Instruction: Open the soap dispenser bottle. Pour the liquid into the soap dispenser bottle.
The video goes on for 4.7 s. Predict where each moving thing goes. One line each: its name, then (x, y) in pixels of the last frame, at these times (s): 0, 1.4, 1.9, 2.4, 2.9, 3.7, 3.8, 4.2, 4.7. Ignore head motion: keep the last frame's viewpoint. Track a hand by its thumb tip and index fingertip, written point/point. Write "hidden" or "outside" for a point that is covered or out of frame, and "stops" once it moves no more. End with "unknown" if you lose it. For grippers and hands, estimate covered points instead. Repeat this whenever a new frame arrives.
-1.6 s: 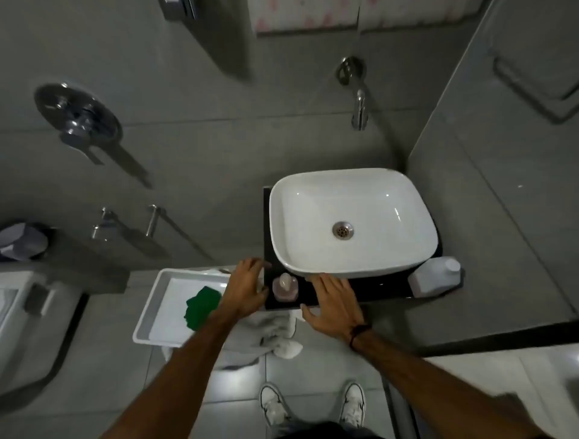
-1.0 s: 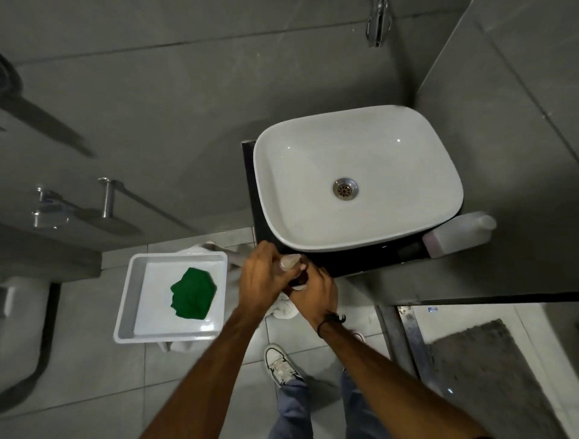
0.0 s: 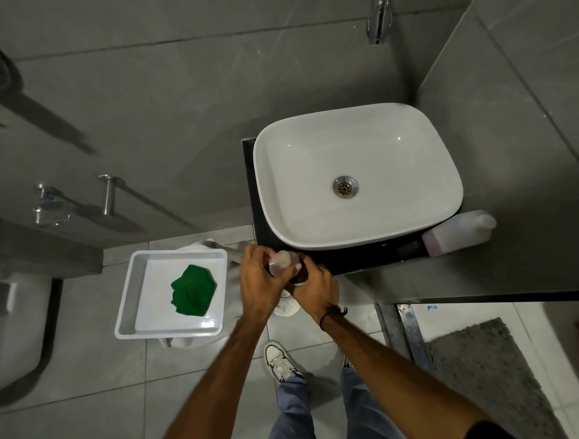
white dispenser pump with tube: (281, 262) (261, 266) (355, 261) (358, 258) (380, 262) stops
white plastic refill bottle: (458, 234) (458, 234) (458, 234) (460, 233) (453, 247) (445, 279) (442, 283) (443, 284) (455, 298)
small white screw cap: (487, 222) (487, 222) (487, 222) (487, 222) (471, 237) hidden hidden hidden (422, 253)
left hand: (297, 266)/(277, 256) (274, 260)/(258, 259) (356, 268)/(345, 256) (359, 269)/(341, 256) (408, 264)/(400, 259) (497, 307)/(451, 269) (489, 292)/(441, 275) (467, 279)/(447, 269) (413, 259)/(416, 242)
right hand: (281, 281)/(298, 255) (299, 288)/(315, 262) (436, 292)/(452, 277) (448, 253)/(485, 230) (448, 264)/(471, 238) (451, 306)/(457, 271) (447, 311)/(454, 275) (444, 309)/(451, 275) (456, 319)/(469, 286)

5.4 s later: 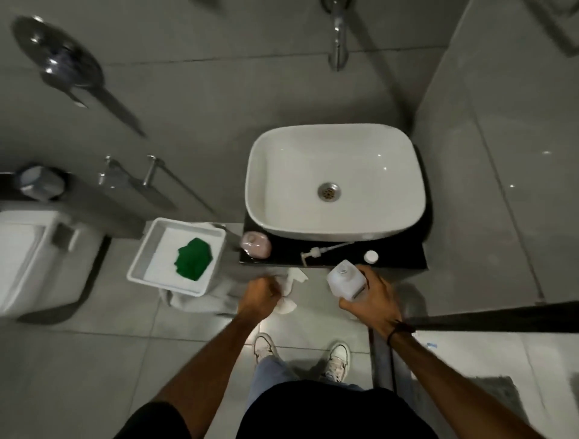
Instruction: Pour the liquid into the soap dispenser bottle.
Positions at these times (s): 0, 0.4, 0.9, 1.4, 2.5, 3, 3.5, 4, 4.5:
pink soap dispenser bottle: (256, 244) (256, 245) (252, 249) (246, 252) (247, 255) (248, 256) (249, 256) (249, 254) (248, 250)
white plastic refill bottle: (346, 281) (306, 264) (277, 258) (270, 261) (271, 261) (269, 260) (271, 260) stops
left hand: (279, 293)/(278, 290) (252, 262)/(248, 232) (254, 261)/(247, 240) (244, 263)/(239, 238) (246, 268)/(240, 241) (247, 267)/(241, 242) (250, 268)/(244, 241) (250, 266)/(245, 240) (251, 261)/(245, 238)
right hand: (340, 304)/(352, 270) (298, 285)/(312, 248) (268, 277)/(277, 242) (261, 280)/(271, 249) (261, 283)/(274, 252) (262, 280)/(272, 251) (262, 280)/(273, 252) (262, 277)/(273, 247) (266, 276)/(276, 243)

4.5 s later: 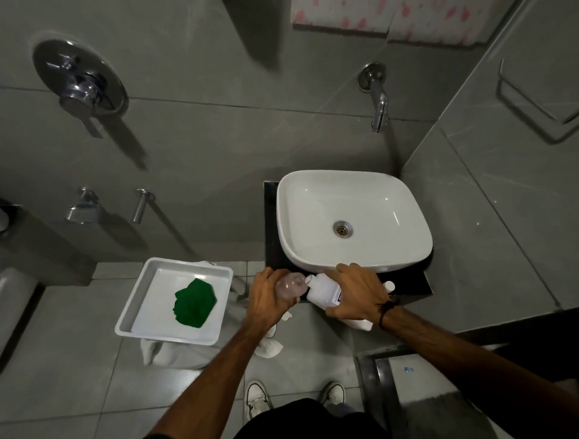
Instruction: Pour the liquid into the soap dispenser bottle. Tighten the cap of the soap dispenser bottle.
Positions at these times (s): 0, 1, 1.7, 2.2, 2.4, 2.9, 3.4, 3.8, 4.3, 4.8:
white dispenser pump with tube: hidden (359, 283) (359, 283) (359, 283) (359, 283) (359, 283) (359, 283) (367, 287) (330, 268) (281, 255)
white plastic refill bottle: (326, 292) (401, 317) (422, 321) (412, 315) (410, 317) (409, 318) (432, 299) (430, 275) (425, 276) (425, 276)
small white screw cap: (389, 286) (389, 286) (426, 298) (418, 305) (418, 305) (419, 305) (448, 288) (446, 266) stops
left hand: (302, 297)/(289, 274) (356, 306)/(353, 306) (430, 298)/(422, 296) (414, 315)/(424, 295) (412, 305)/(417, 298) (412, 312)/(414, 298) (365, 304)/(363, 283) (346, 303)/(350, 296) (329, 275)/(325, 257) (283, 264)/(280, 241)
right hand: (327, 311)/(327, 277) (396, 329)/(410, 309) (419, 333)/(427, 313) (411, 331)/(419, 312) (408, 334)/(415, 310) (409, 338)/(415, 314) (427, 309)/(443, 300) (420, 284)/(447, 282) (371, 309)/(391, 298) (308, 306)/(323, 291)

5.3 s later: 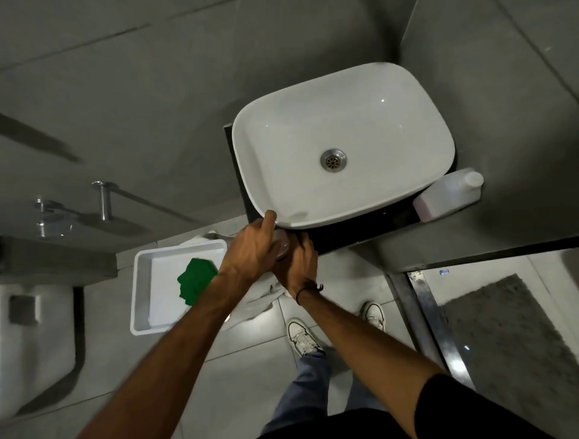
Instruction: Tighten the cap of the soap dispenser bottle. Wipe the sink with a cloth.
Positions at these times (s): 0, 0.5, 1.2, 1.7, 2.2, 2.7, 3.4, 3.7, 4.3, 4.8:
pink soap dispenser bottle: (281, 243) (280, 266) (285, 269) (289, 267) (290, 269) (292, 268) (287, 264) (285, 252) (279, 246) (278, 248)
white dispenser pump with tube: (254, 305) (251, 295) (262, 309) (263, 301) (267, 282) (277, 277) (273, 263) (270, 249) (273, 242) (274, 243)
white plastic refill bottle: (447, 196) (447, 196) (447, 196) (447, 196) (447, 196) (447, 196) (447, 196) (447, 196) (447, 196) (424, 215)
small white screw cap: (474, 180) (474, 180) (474, 180) (474, 180) (474, 180) (474, 180) (474, 180) (474, 180) (474, 180) (434, 203)
left hand: (274, 240)/(271, 224) (272, 273)/(266, 239) (279, 259)/(253, 244) (292, 267)/(259, 239) (292, 267)/(261, 243) (293, 272)/(282, 246) (287, 270)/(275, 238) (281, 261)/(274, 242) (278, 261)/(271, 238) (295, 275)/(269, 270)
right hand: (270, 253)/(285, 234) (269, 290)/(287, 265) (276, 292)/(290, 267) (276, 294)/(296, 267) (278, 295)/(296, 268) (287, 294)/(299, 272) (276, 288)/(297, 262) (281, 279)/(291, 244) (427, 228)/(469, 211) (426, 241)/(441, 214)

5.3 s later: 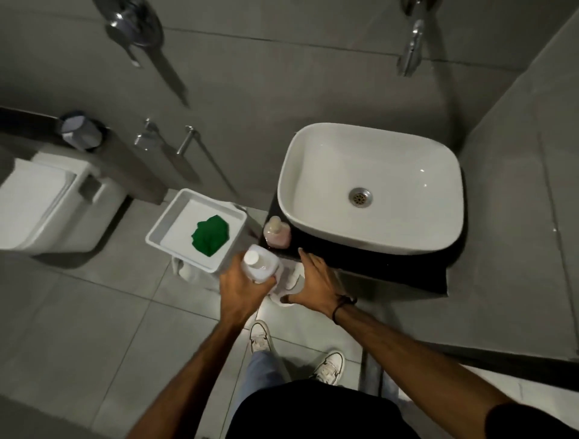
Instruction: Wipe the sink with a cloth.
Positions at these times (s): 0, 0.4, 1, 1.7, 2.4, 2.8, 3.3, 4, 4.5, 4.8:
pink soap dispenser bottle: (277, 235) (277, 235) (277, 235) (277, 235) (277, 235) (281, 233) (262, 231) (252, 221) (273, 234) (278, 232)
white dispenser pump with tube: (274, 224) (274, 224) (274, 224) (274, 224) (274, 224) (277, 223) (256, 222) (240, 210) (266, 226) (273, 223)
white plastic refill bottle: (261, 266) (172, 223) (175, 217) stops
small white screw cap: (252, 258) (158, 213) (162, 205) stops
green cloth: (210, 235) (210, 235) (210, 235) (211, 237) (345, 293) (419, 274) (372, 270) (291, 247) (426, 276) (415, 276)
left hand: (278, 277)/(251, 255) (181, 228)/(156, 216) (189, 234)/(178, 235) (206, 240)/(204, 239) (294, 279)/(286, 271) (289, 244)/(281, 226) (263, 243)/(259, 224) (254, 232)/(252, 210) (273, 246)/(271, 227) (273, 245)/(276, 225)
right hand: (281, 299)/(302, 250) (259, 278)/(300, 241) (271, 277)/(303, 249) (276, 284)/(300, 245) (344, 290)/(347, 287) (413, 292)/(425, 272) (363, 286)/(372, 262) (292, 263)/(281, 241) (431, 298)/(430, 266) (412, 299)/(414, 274)

